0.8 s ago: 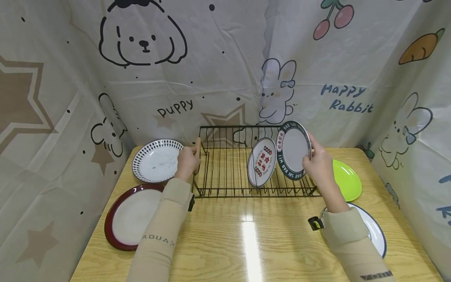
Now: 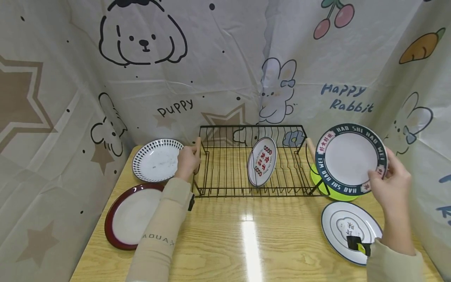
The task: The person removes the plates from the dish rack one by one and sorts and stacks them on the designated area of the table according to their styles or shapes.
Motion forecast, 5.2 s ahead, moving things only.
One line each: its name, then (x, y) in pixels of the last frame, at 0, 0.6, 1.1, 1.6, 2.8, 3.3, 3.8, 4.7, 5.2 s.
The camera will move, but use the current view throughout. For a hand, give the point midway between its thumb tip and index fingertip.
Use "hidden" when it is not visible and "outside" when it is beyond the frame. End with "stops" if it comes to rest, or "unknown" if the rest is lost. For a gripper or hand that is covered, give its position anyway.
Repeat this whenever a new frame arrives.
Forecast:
white plate with dark teal lettered rim: (351, 159) (377, 194) (363, 219) (359, 228) hidden hidden (356, 231) stops
right hand: (366, 157) (396, 194) (379, 220) (373, 232) unknown

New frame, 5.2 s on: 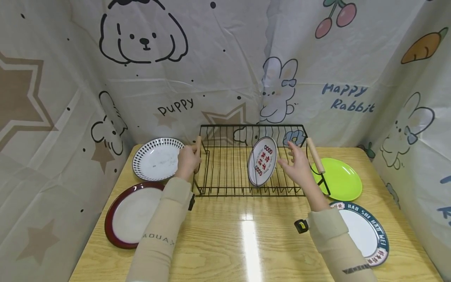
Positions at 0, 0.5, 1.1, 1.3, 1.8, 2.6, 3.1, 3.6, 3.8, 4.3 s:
white plate with red Chinese characters: (263, 161) (263, 161) (263, 161) (263, 161) (263, 161) (265, 158) (274, 153) (297, 148) (312, 148) (357, 160)
right hand: (277, 150) (266, 154) (266, 155) (267, 155) (267, 156) (268, 153) (279, 147) (307, 145) (324, 146) (372, 160)

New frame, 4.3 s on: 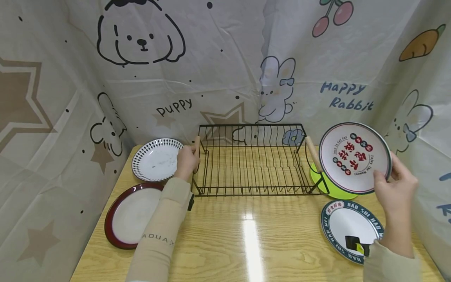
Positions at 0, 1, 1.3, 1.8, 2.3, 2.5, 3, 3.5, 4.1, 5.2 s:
white plate with red Chinese characters: (355, 158) (371, 204) (364, 215) (364, 225) (363, 232) (362, 232) (362, 232) (359, 231) stops
right hand: (371, 158) (389, 208) (379, 217) (378, 228) (374, 239) (376, 241) (378, 242) (375, 243) (370, 242) (380, 201)

